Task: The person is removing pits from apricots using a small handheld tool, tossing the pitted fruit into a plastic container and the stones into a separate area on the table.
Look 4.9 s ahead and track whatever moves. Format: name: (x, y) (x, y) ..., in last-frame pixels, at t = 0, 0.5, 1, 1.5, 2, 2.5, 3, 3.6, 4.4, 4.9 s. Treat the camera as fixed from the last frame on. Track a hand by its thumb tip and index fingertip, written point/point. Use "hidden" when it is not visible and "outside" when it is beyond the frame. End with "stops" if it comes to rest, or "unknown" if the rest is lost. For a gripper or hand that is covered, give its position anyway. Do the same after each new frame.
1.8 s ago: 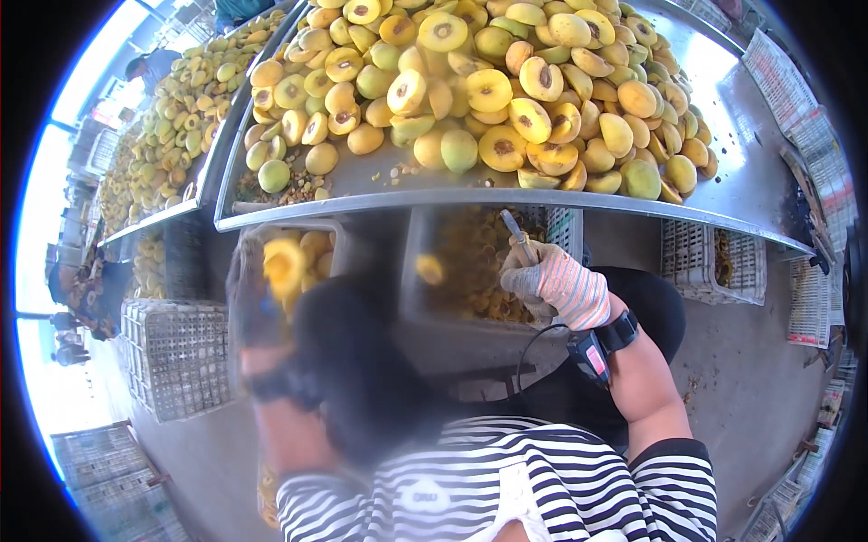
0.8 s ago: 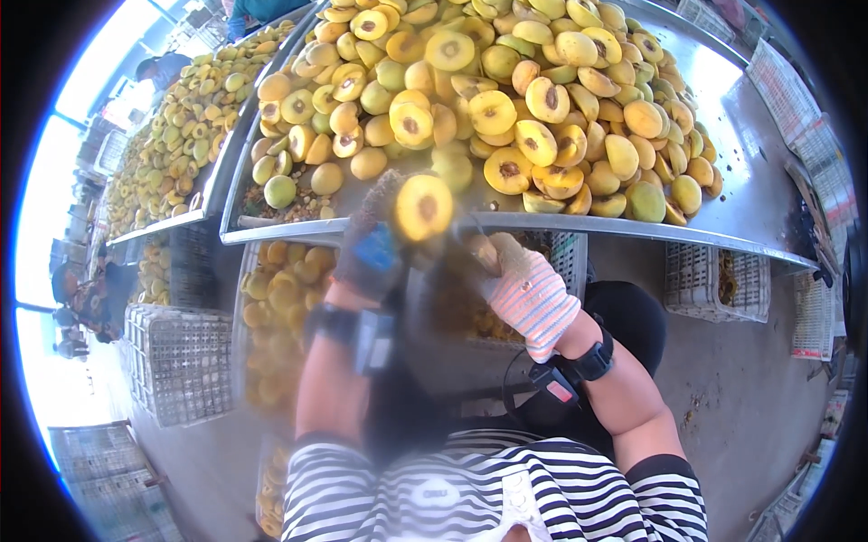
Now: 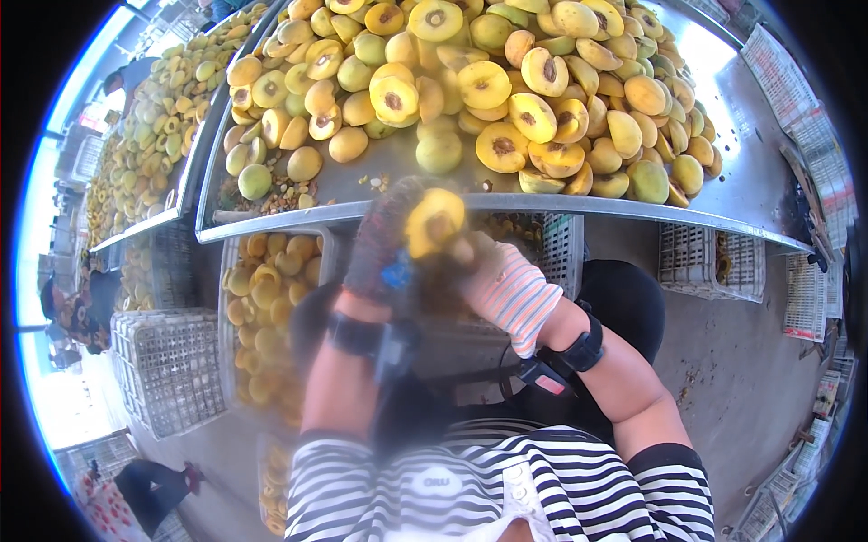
small metal pitting tool: (458, 247) (456, 252) (485, 254) (501, 242) (478, 227) (464, 240) (464, 250) (463, 251) (459, 252) (452, 248)
yellow apricot half: (435, 222) (457, 216) (301, 265) hidden hidden hidden hidden hidden hidden hidden
greenish apricot half: (438, 152) (438, 152) (438, 152) (456, 144) (460, 204) (441, 211) (463, 205) (455, 204) (474, 202) (480, 218)
left hand: (426, 214)/(430, 178) (449, 208)/(447, 178) (290, 236)/(286, 205) (447, 155)/(442, 128) (403, 164)/(449, 164) (407, 179)/(443, 167) (446, 190)/(452, 174) (449, 200)/(446, 175) (456, 203)/(456, 180) (429, 196)/(438, 183)
right hand: (451, 273)/(454, 255) (433, 294)/(435, 301) (493, 303)/(495, 293) (498, 283)/(504, 257) (468, 258)/(467, 235) (461, 276)/(452, 258) (442, 303)/(426, 271) (437, 294)/(424, 276) (422, 297)/(426, 285) (481, 259)/(485, 271)

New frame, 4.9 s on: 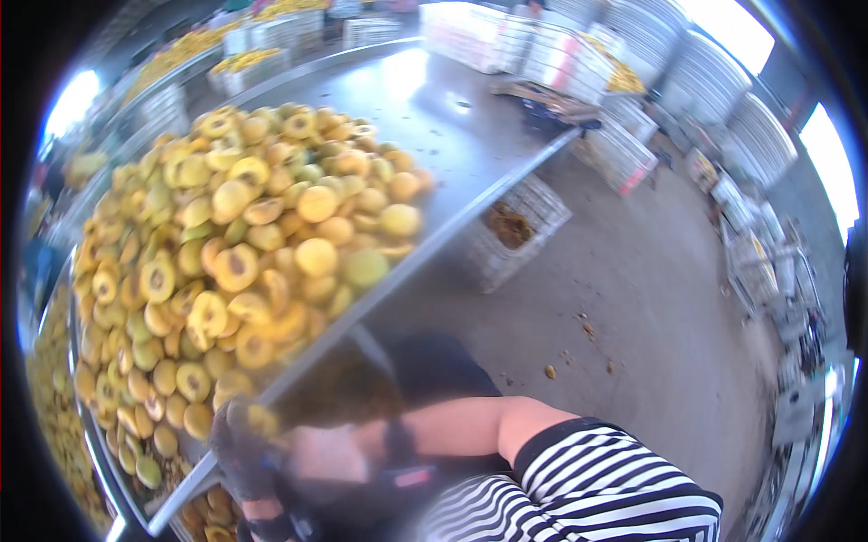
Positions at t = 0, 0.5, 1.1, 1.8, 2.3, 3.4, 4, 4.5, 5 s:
small metal pitting tool: (286, 436) (284, 435) (304, 446) (300, 458) (301, 438) (293, 418) (289, 426) (294, 444) (316, 460)
greenish apricot half: (262, 420) (275, 408) (309, 423) (261, 444) hidden hidden hidden hidden hidden
yellow apricot half: (224, 403) (224, 403) (224, 403) (224, 403) (224, 403) (260, 421) (263, 409) (285, 412) (311, 432)
left hand: (238, 418)/(238, 403) (265, 415)/(240, 391) (275, 418)/(281, 405) (235, 423)/(256, 406) (193, 499)/(171, 485) (241, 425)/(228, 404) (253, 413)/(237, 389) (276, 413)/(254, 391) (288, 433)/(277, 404)
right hand: (296, 436)/(309, 439) (292, 448)/(291, 446) (312, 473)/(326, 479) (320, 489)/(325, 488) (329, 472)/(331, 462) (300, 438)/(298, 421) (295, 463)/(292, 458) (309, 475)/(315, 474) (330, 492)/(338, 487)

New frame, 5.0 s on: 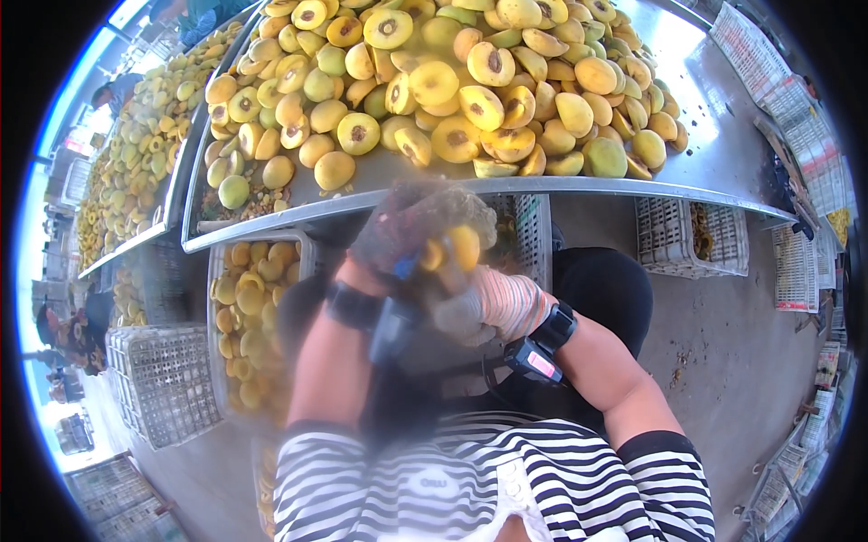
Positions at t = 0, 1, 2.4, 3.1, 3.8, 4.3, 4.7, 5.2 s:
small metal pitting tool: (449, 275) (443, 236) (645, 198) (571, 221) (542, 213) (552, 244) (563, 281) (540, 289)
yellow apricot half: (461, 247) (378, 254) hidden hidden hidden hidden hidden hidden
yellow apricot half: (414, 146) hidden (611, 176) (582, 188) (569, 181) (549, 210) (540, 220) (532, 252)
left hand: (447, 229)/(455, 197) (366, 263)/(358, 225) (621, 132)/(644, 132) (611, 179)/(623, 150) (615, 194)/(609, 167) (586, 218)/(579, 202) (575, 216)/(568, 206) (520, 238)/(536, 215)
right hand: (435, 315)/(444, 316) (453, 247)/(459, 245) (639, 211)/(631, 179) (561, 227)/(556, 217) (508, 239)/(500, 224) (513, 281)/(495, 269) (525, 332)/(507, 306) (525, 330)/(527, 327)

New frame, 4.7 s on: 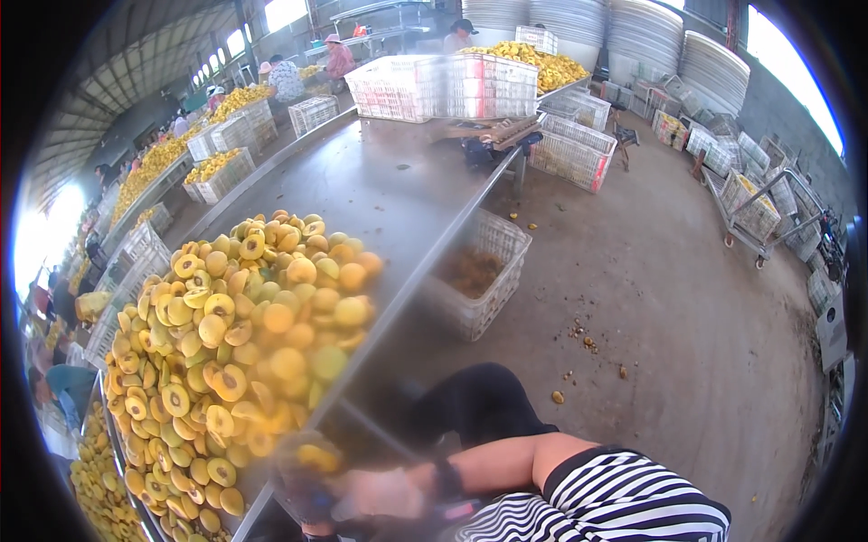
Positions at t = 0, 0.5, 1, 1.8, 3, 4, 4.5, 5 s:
small metal pitting tool: (335, 485) (348, 490) (327, 486) (354, 468) (189, 298) (498, 115) (411, 249) (327, 406)
yellow apricot half: (315, 457) (343, 465) (300, 460) hidden hidden hidden hidden hidden
large orange apricot half: (258, 440) (258, 440) (258, 440) (258, 440) hidden hidden (294, 428) (285, 412)
left hand: (307, 452)/(309, 443) (322, 470)/(319, 450) (276, 459)/(278, 444) outside/(197, 540) (256, 465)/(244, 444) (253, 462)/(238, 443) (283, 443)/(275, 433) (252, 423)/(270, 394)
right hand: (336, 526)/(325, 520) (363, 515)/(363, 512) (347, 510)/(345, 505) (371, 482)/(354, 473) (223, 350)/(211, 306) (507, 175)/(496, 162) (316, 465)/(308, 426) (329, 424)/(322, 397)

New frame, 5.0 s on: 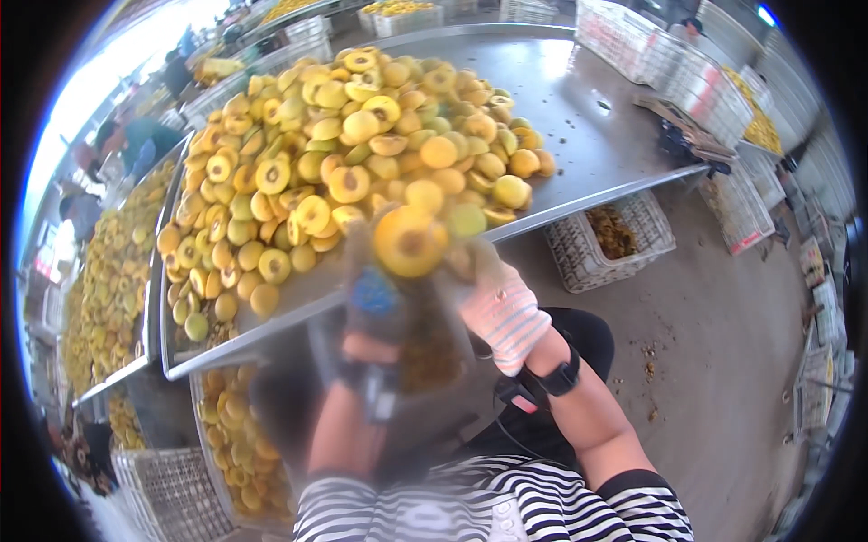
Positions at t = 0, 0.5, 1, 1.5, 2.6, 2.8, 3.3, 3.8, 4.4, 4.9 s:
small metal pitting tool: (458, 260) (443, 277) (387, 331) (369, 346) hidden hidden (390, 333) (374, 341) (335, 338) (365, 343)
large orange apricot half: (411, 241) (419, 251) (372, 294) (357, 307) (374, 360) (387, 344) (313, 315) hidden hidden hidden
yellow apricot half: (264, 299) (264, 299) (264, 299) (264, 299) (264, 299) (264, 299) (264, 299) (264, 299) (287, 326) (323, 345)
left hand: (365, 233)/(402, 215) (402, 265)/(393, 235) (361, 288)/(356, 255) (358, 300)/(355, 277) (379, 357)/(394, 337) (359, 325)/(387, 315) (280, 307)/(297, 286) (207, 352)/(197, 339) (276, 324)/(276, 301) (334, 345)/(314, 318)
right hand: (448, 280)/(459, 250) (435, 310)/(428, 293) (373, 363)/(364, 357) (354, 393)/(346, 386) (371, 404)/(378, 406) (385, 406)/(394, 405) (396, 374)/(394, 369) (377, 377)/(383, 364) (348, 365)/(350, 350) (364, 366)/(365, 356)

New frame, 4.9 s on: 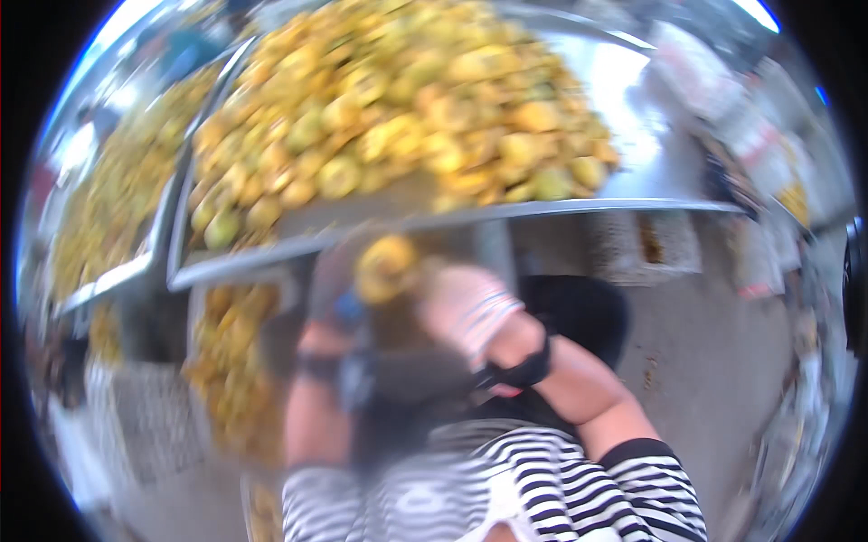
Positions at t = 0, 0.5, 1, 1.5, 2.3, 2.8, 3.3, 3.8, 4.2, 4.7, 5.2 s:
small metal pitting tool: (425, 275) (405, 276) (412, 274) (416, 292) (427, 311) (456, 279) (439, 263) (441, 223) (422, 238) (414, 287) (433, 274)
yellow apricot half: (385, 267) (393, 256) (403, 234) (419, 259) (432, 285) (406, 239) hidden hidden hidden hidden hidden
yellow-green apricot half: (338, 178) (338, 178) (338, 178) (338, 178) (338, 178) (338, 178) (338, 178) (382, 220) (372, 268) (378, 270) (357, 278)
left hand: (395, 269)/(377, 236) (398, 243)/(398, 221) (400, 234)/(397, 198) (410, 258)/(409, 225) (422, 254)/(434, 251) (374, 219)/(397, 201) (299, 212)/(281, 184) (393, 236)/(390, 184) (339, 258)/(371, 224) (339, 251)/(369, 222) (381, 263)/(370, 236)
right hand: (419, 299)/(420, 289) (413, 292)/(413, 285) (404, 294)/(403, 305) (385, 322)/(374, 295) (406, 346)/(397, 328) (451, 316)/(452, 326) (441, 299)/(448, 289) (429, 257)/(425, 250) (397, 282)/(400, 245) (401, 314)/(409, 298) (421, 300)/(411, 286)

